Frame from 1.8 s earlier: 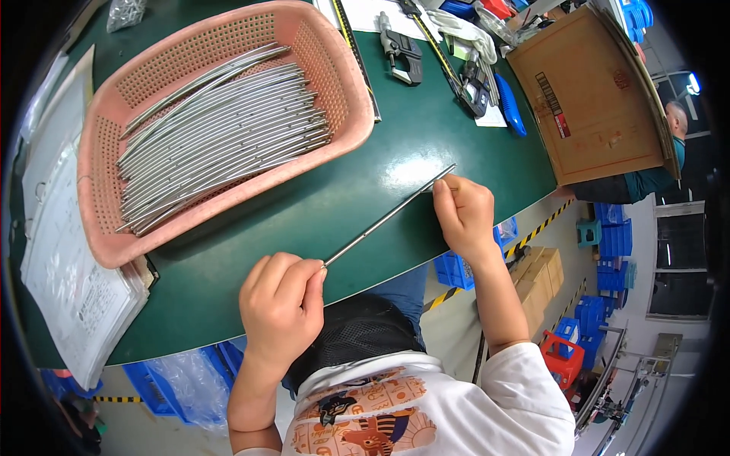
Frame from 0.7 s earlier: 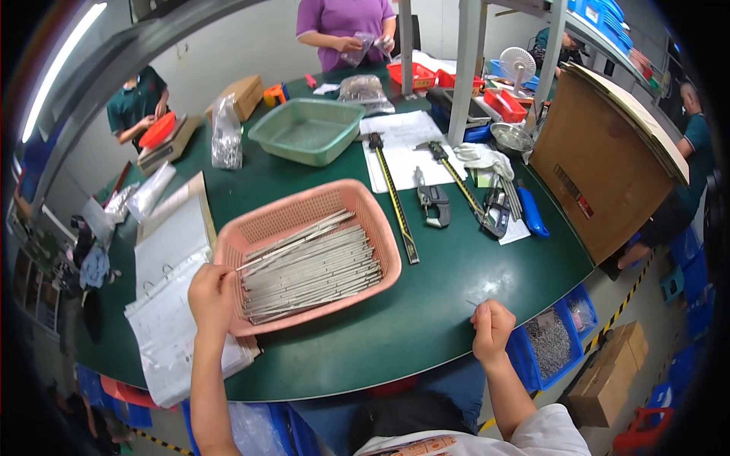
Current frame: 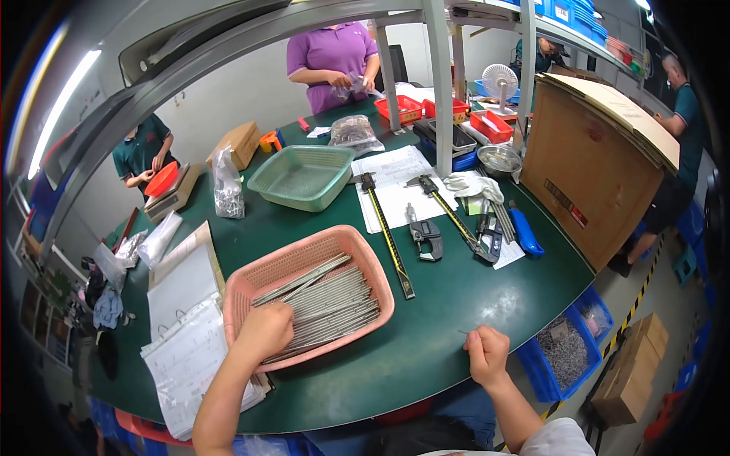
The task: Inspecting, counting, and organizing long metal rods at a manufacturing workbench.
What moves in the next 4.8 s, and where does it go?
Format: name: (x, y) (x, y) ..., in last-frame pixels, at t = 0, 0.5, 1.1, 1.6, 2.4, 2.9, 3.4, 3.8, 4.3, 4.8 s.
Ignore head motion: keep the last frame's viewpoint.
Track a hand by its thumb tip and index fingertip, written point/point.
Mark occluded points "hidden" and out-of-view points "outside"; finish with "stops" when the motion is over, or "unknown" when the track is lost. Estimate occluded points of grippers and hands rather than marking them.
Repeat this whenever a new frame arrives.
long steel rod: hidden (411, 385) (408, 392) (438, 372) (464, 385) (468, 389) (429, 384) (432, 365) (432, 366) (434, 360)
small metal pin gauge: (464, 333) (449, 361) (421, 347) (424, 388) (456, 353) (462, 358) (440, 375) (426, 385) (432, 376) (429, 376)
left hand: (289, 328)/(288, 325) (387, 396)/(383, 392) (364, 412)/(362, 409) (407, 395)/(409, 389) (411, 408)/(452, 379) (451, 419)/(463, 400) (406, 402)/(405, 395) (396, 400)/(394, 392) stops
right hand: (472, 332)/(471, 347) (455, 365)/(450, 368) (426, 350)/(431, 356) (432, 391)/(421, 396) (457, 363)/(450, 364) (471, 365)/(456, 369) (419, 352)/(421, 355) (432, 383)/(445, 389) (438, 373)/(451, 382) (433, 377)/(443, 381)

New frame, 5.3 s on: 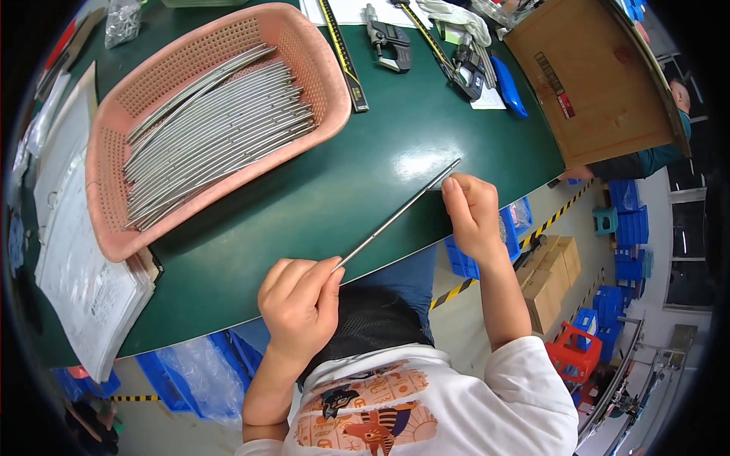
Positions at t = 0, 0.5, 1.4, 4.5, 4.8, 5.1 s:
long steel rod: (398, 213) (395, 208) (203, 135) hidden hidden hidden
small metal pin gauge: (437, 189) (426, 183) (452, 123) hidden hidden hidden
left hand: (337, 269)/(334, 261) (333, 270)/(332, 261) (128, 207)/(126, 188) unknown
right hand: (445, 180)/(455, 203) (435, 178)/(442, 196) (457, 130)/(452, 119) unknown

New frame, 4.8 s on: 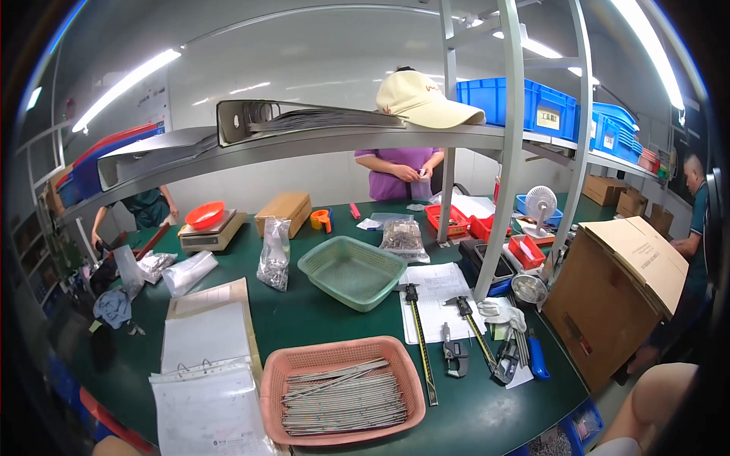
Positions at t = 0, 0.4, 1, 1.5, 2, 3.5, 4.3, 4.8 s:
steel bowl of vials: (529, 288) (529, 288) (529, 288) (526, 291) (520, 303) (518, 324) (468, 422) (468, 422)

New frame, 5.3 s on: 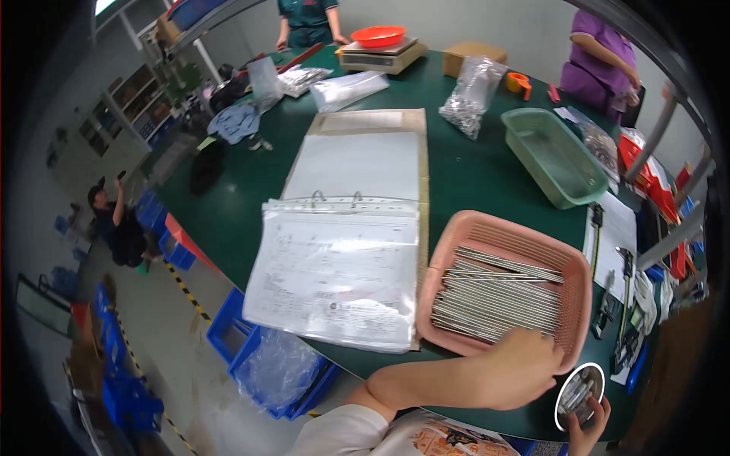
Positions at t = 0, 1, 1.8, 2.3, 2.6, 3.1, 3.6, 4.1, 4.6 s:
small clear vial with blue label: hidden hidden (590, 404) (593, 405) (571, 389) (608, 393) (648, 393) (638, 384) (630, 375)
left hand: (548, 378)/(548, 356) (556, 391)/(553, 383) (535, 362)/(546, 335) (540, 358)/(557, 329) (574, 394)/(582, 381) (616, 387)/(614, 385) (623, 390)/(614, 391) (620, 376)/(606, 387) (613, 382)/(602, 381)
right hand: (575, 413)/(592, 402) (588, 413)/(602, 401) (592, 417)/(602, 409) (588, 417)/(595, 414) (554, 406)/(566, 397) (620, 394)/(625, 359) (651, 395)/(650, 375) (625, 375)/(633, 369) (641, 380)/(635, 383)

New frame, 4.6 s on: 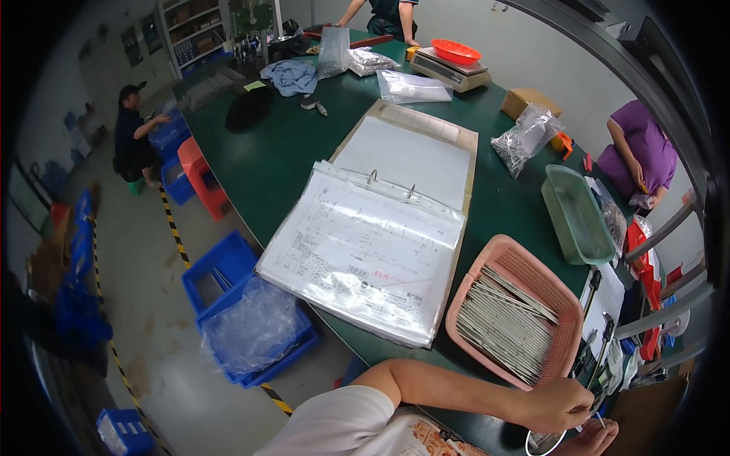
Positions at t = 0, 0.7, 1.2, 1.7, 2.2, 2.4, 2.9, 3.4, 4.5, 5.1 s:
steel bowl of vials: (545, 439) (545, 439) (545, 439) (545, 439) (543, 435) (528, 425) (616, 400) (624, 388) stops
small clear vial with blue label: (595, 416) (580, 415) (567, 414) (572, 408) hidden hidden hidden hidden hidden hidden
small metal pin gauge: hidden hidden hidden hidden hidden (576, 350) (556, 232) hidden hidden (614, 327)
left hand: (584, 416)/(573, 414) (582, 399)/(570, 415) (578, 374)/(561, 413) (586, 386)/(560, 416) (580, 395)/(576, 392) (565, 359)/(567, 361) (537, 248)/(551, 232) (568, 289)/(580, 274) (473, 277)/(475, 268) (527, 248)/(525, 247)
right hand: (605, 421)/(598, 424) (587, 440)/(590, 426) (558, 413)/(573, 409) (556, 419)/(562, 416) (557, 449)/(568, 442) (538, 442)/(531, 442) (609, 415)/(603, 414) (618, 394)/(619, 390) (628, 360)/(623, 351) (623, 339)/(617, 332)

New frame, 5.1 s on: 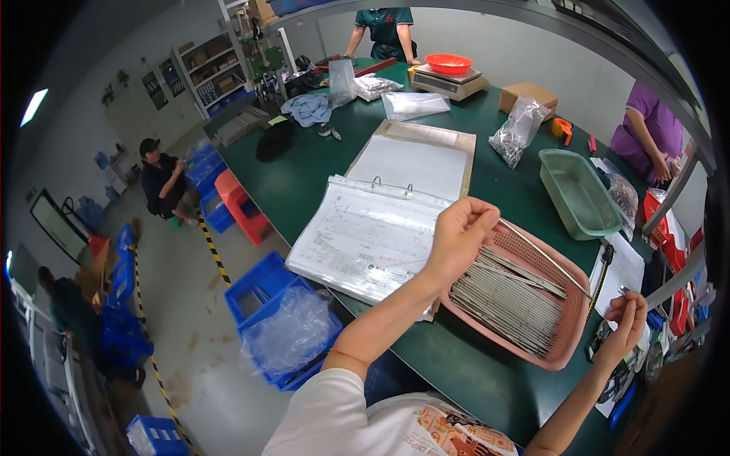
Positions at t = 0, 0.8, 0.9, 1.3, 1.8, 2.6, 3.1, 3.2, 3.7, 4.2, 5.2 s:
small metal pin gauge: (623, 291) (639, 310) (639, 311) (637, 320) hidden hidden hidden hidden (560, 331) (552, 320) hidden
long steel rod: (545, 255) (581, 291) (582, 291) (583, 301) (552, 328) (592, 334) (602, 329) (588, 305) (558, 235) (557, 237) (609, 266)
left hand: (498, 214)/(499, 215) (520, 225)/(523, 235) (511, 217)/(516, 227) (510, 215)/(519, 228) (558, 280)/(555, 288) (564, 349)/(565, 352) (577, 349)/(581, 349) (579, 319)/(585, 318) (557, 267)/(566, 265) (555, 273)/(563, 269) (603, 287)/(606, 286)
right hand: (635, 302)/(628, 296) (652, 317)/(645, 311) (649, 314)/(643, 309) (647, 323)/(641, 318) (558, 331)/(566, 334) (625, 306)/(613, 312) (630, 315)/(622, 303) (626, 316)/(623, 298) (582, 337)/(578, 328) (569, 329)/(566, 322) (608, 357)/(610, 343)

